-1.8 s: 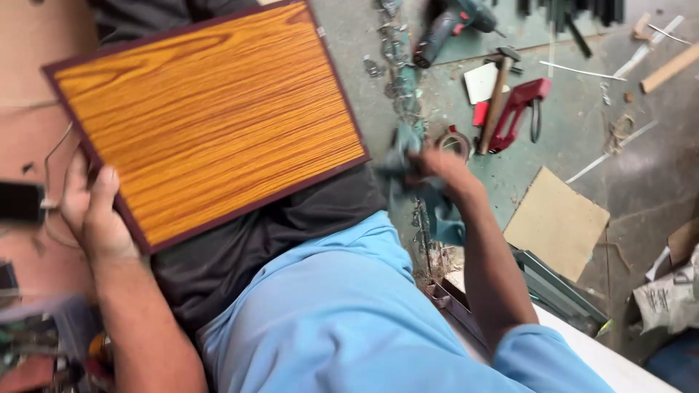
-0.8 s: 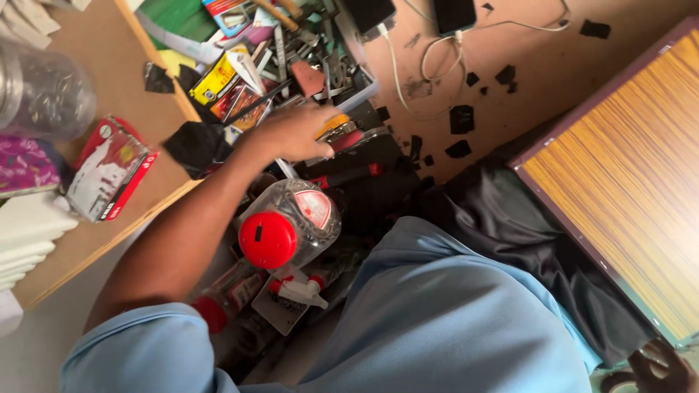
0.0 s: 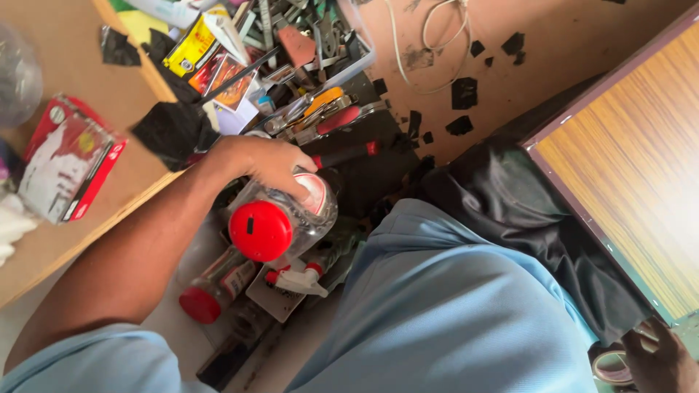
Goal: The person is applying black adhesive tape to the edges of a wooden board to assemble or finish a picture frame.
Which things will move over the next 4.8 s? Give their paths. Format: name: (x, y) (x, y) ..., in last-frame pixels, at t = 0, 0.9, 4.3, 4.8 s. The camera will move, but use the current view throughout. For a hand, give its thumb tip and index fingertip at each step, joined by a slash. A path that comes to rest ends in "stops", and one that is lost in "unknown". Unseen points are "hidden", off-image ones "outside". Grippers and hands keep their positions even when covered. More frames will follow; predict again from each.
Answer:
clear jar with red lid: (284, 215) (310, 247) (310, 247) hidden
left hand: (304, 202)/(311, 171) (345, 176)/(368, 106) unknown
right hand: (627, 333)/(643, 322) (634, 348)/(655, 337) unknown

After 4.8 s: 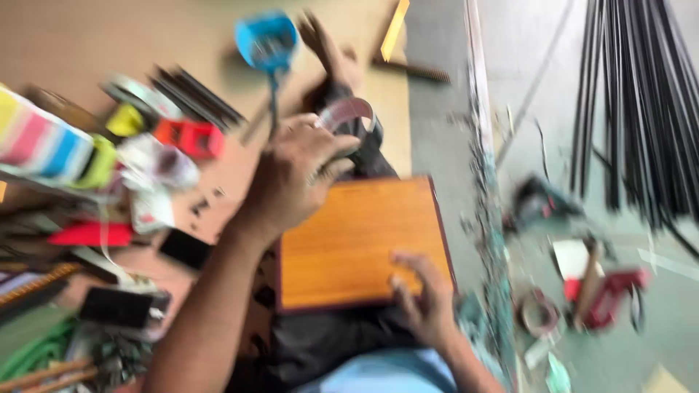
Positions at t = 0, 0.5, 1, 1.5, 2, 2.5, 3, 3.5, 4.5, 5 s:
black tape roll: (349, 131) (392, 269) (377, 274) (370, 281) (370, 279) (385, 302) (385, 298) (368, 285) stops
left hand: (346, 166)/(349, 142) (380, 273)/(390, 265) (352, 275)/(372, 266) (373, 291)/(379, 269) (360, 283)/(375, 267) (372, 310)/(376, 304) (378, 310)/(382, 300) (379, 300)/(380, 284) (369, 302)/(373, 271) (369, 301)/(370, 288)
right hand: (396, 277)/(396, 257) (406, 214)/(374, 221) (405, 215)/(377, 222) (393, 221)/(369, 226) (391, 219)/(365, 228) (400, 234)/(372, 238) (398, 233)/(372, 236) (390, 232)/(376, 224) (382, 258)/(376, 259) (384, 254)/(374, 260)

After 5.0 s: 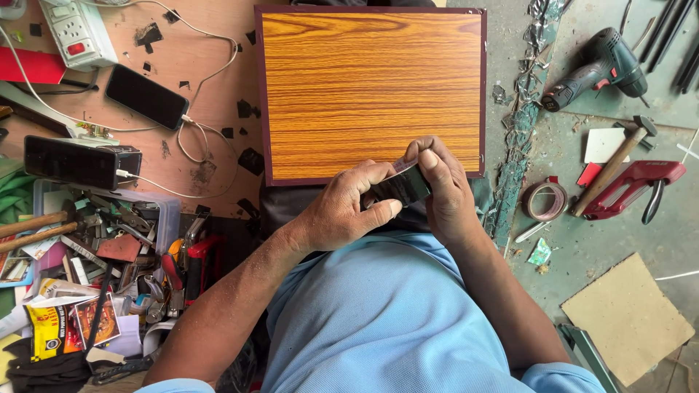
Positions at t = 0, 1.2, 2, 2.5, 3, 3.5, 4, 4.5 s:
wood-grain board with maroon frame: (371, 94) (371, 94) (371, 94) (371, 94) (371, 94) (371, 94) (371, 94) (388, 133)
black tape roll: (398, 186) (433, 195) (419, 195) (404, 155) (395, 149) (404, 152) (356, 115) (305, 103)
left hand: (399, 209)/(400, 193) (419, 221)/(435, 182) (407, 223)/(416, 196) (403, 196)/(406, 184) (418, 193)/(419, 167) (414, 192)/(419, 151) (358, 146)/(352, 143) (258, 81)/(258, 86)
right hand: (427, 154)/(410, 159) (496, 126)/(441, 138) (457, 137)/(438, 169) (463, 147)/(468, 121) (438, 181)/(444, 160) (433, 203)/(437, 191) (483, 182)/(490, 167) (497, 174)/(511, 154)

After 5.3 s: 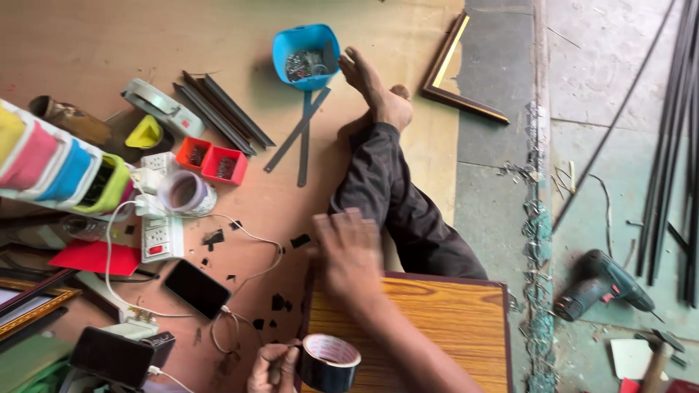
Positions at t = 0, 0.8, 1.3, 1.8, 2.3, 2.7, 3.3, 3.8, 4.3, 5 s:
wood-grain board with maroon frame: (406, 349) (377, 334) stops
black tape roll: (329, 362) (357, 336) (459, 302) (526, 279) (516, 280) (484, 287) (475, 282) stops
left hand: (293, 350)/(290, 352) (321, 316)/(314, 320) (271, 271)/(268, 280) (270, 272)/(267, 278) (270, 271)/(265, 275) (267, 273)/(265, 279) (257, 274)/(256, 279) (262, 282)/(265, 283) (266, 278)/(266, 283) (261, 273)/(266, 285)
right hand: (326, 253)/(322, 216) (374, 368)/(360, 317) unknown

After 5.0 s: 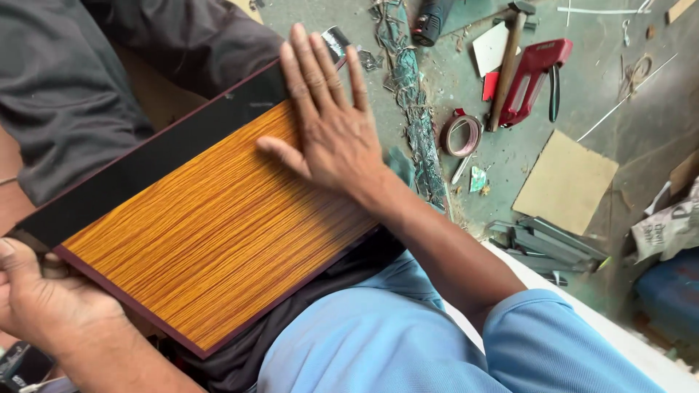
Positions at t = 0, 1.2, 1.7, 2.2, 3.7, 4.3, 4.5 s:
white utility knife: (461, 169) (467, 186) (490, 132) (136, 225) (205, 201) (351, 163) (349, 160)
small black tape scrap: hidden hidden hidden hidden (202, 267) (332, 223) (343, 214)
left hand: (12, 255)/(41, 260) (62, 263)/(61, 250) (33, 274)/(50, 256) (50, 246)/(57, 242) (214, 271)/(207, 259) (327, 229)/(329, 208) (333, 227)/(335, 204)
right hand: (256, 150)/(287, 54) (470, 178)/(478, 181) (486, 142)/(495, 138) (201, 230)/(181, 221) (221, 275)/(217, 244) (333, 257)/(337, 201) (340, 218)/(342, 208)

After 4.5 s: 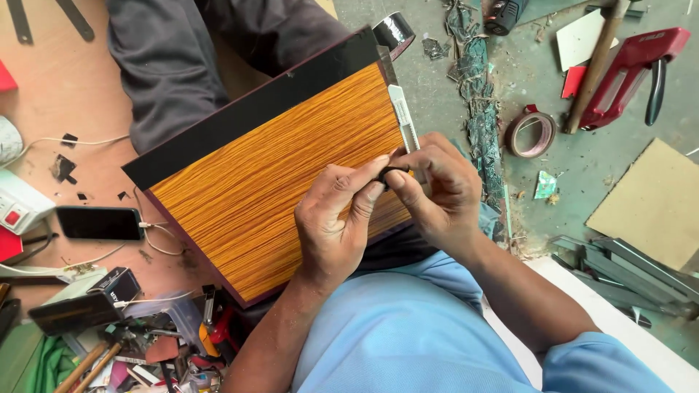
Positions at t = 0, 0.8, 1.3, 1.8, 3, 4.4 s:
wood-grain board with maroon frame: (278, 169) (278, 169) (278, 169) (314, 183) (312, 227) (312, 227)
black tape roll: (393, 35) (393, 35) (393, 35) (393, 35) (457, 44) outside
white utility knife: (402, 115) (510, 84) (528, 79) (519, 62) (449, 94) (457, 117)
small black tape scrap: (391, 172) (481, 105) (488, 92) hidden hidden hidden
left hand: (380, 185)/(383, 159) (377, 191)/(376, 164) (366, 134)/(365, 109) (388, 50)/(367, 39) (439, 54)/(443, 45) outside
right hand: (389, 177)/(393, 168) (479, 106)/(487, 104) (489, 92)/(508, 85) (509, 103)/(517, 77) (469, 128)/(473, 94) (456, 144)/(463, 112)

